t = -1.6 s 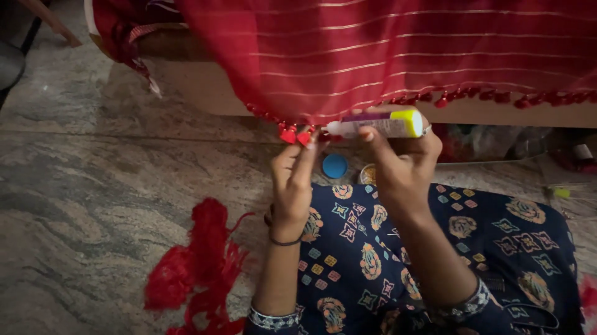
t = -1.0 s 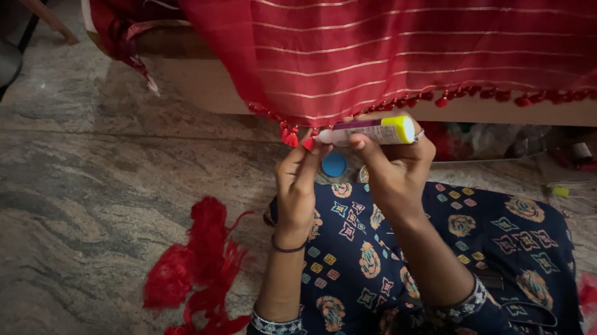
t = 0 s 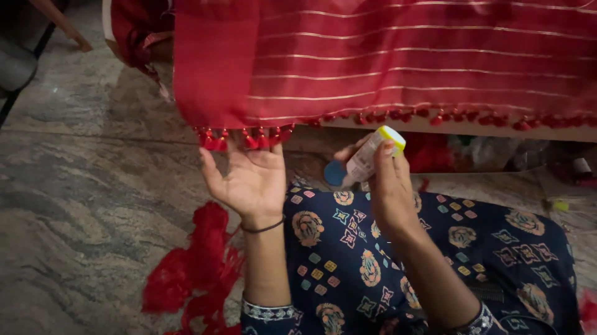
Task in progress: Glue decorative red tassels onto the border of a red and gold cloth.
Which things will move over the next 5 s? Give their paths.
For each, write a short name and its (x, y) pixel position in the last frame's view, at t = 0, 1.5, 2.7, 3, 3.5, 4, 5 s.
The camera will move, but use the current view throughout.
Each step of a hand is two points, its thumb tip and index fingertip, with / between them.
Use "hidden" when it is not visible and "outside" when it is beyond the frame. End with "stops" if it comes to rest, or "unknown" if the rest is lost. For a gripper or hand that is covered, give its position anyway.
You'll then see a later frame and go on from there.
white glue bottle with yellow base: (373, 154) (366, 128) (369, 137) (367, 136) (364, 137) (368, 133) (356, 134)
red gold-striped cloth with tassels: (378, 61) (371, 51) (370, 55) (369, 55) (368, 56) (367, 54) (372, 54)
left hand: (196, 154)/(220, 117) (287, 139)/(272, 121) (290, 139)/(277, 115) (290, 139)/(275, 116) (291, 139)/(284, 119) (299, 139)/(288, 122) (302, 143)/(291, 126)
right hand: (386, 141)/(356, 148) (363, 133)/(368, 119) (361, 140)/(367, 129) (360, 140)/(367, 127) (357, 140)/(363, 129) (365, 135)/(371, 126) (350, 138)/(356, 126)

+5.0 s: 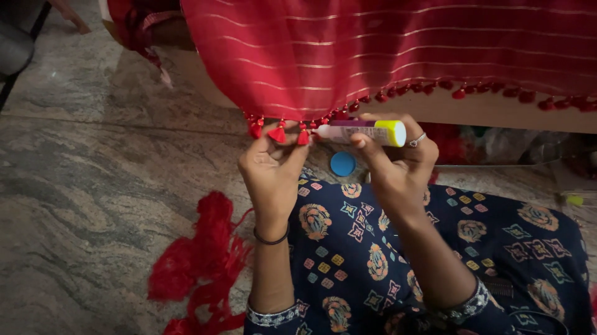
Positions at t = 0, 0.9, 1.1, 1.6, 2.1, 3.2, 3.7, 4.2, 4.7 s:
white glue bottle with yellow base: (364, 132) (363, 131) (358, 129) (359, 129) (374, 121) (329, 129) (325, 131) (328, 125) (307, 108)
left hand: (307, 140)/(296, 122) (304, 138)/(296, 122) (304, 138)/(298, 124) (302, 137)/(297, 122) (195, 140)/(213, 110) (243, 122)/(257, 111) (245, 122)/(258, 114) (245, 124)/(253, 114) (253, 129)/(247, 116)
right hand: (357, 136)/(364, 124) (355, 134)/(361, 123) (349, 135)/(355, 123) (348, 133)/(355, 120) (381, 118)/(380, 116) (326, 133)/(331, 118) (321, 137)/(326, 122) (324, 129)/(330, 116) (302, 112)/(309, 100)

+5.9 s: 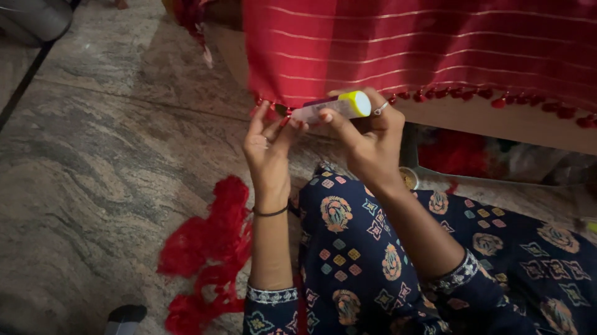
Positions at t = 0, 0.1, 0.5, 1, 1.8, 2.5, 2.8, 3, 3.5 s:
white glue bottle with yellow base: (332, 109) (337, 104) (355, 98) (376, 110) (364, 101) (357, 104) (348, 107) (343, 108) (347, 98)
red gold-striped cloth with tassels: (415, 47) (412, 47) (424, 35) (425, 40) (406, 34) (400, 39) (403, 39) stops
left hand: (293, 118)/(284, 100) (292, 119)/(278, 98) (274, 109)/(278, 95) (273, 91)/(276, 85) (289, 112)/(284, 100) (297, 122)/(288, 105) (299, 121)/(287, 104) (301, 123)/(293, 109) (294, 120)/(293, 106)
right hand: (326, 113)/(334, 103) (330, 109)/(336, 98) (362, 89)/(354, 90) (393, 96)/(381, 103) (354, 103)/(350, 101) (344, 109)/(342, 107) (332, 115)/(334, 106) (328, 115)/(329, 108) (330, 106)/(331, 101)

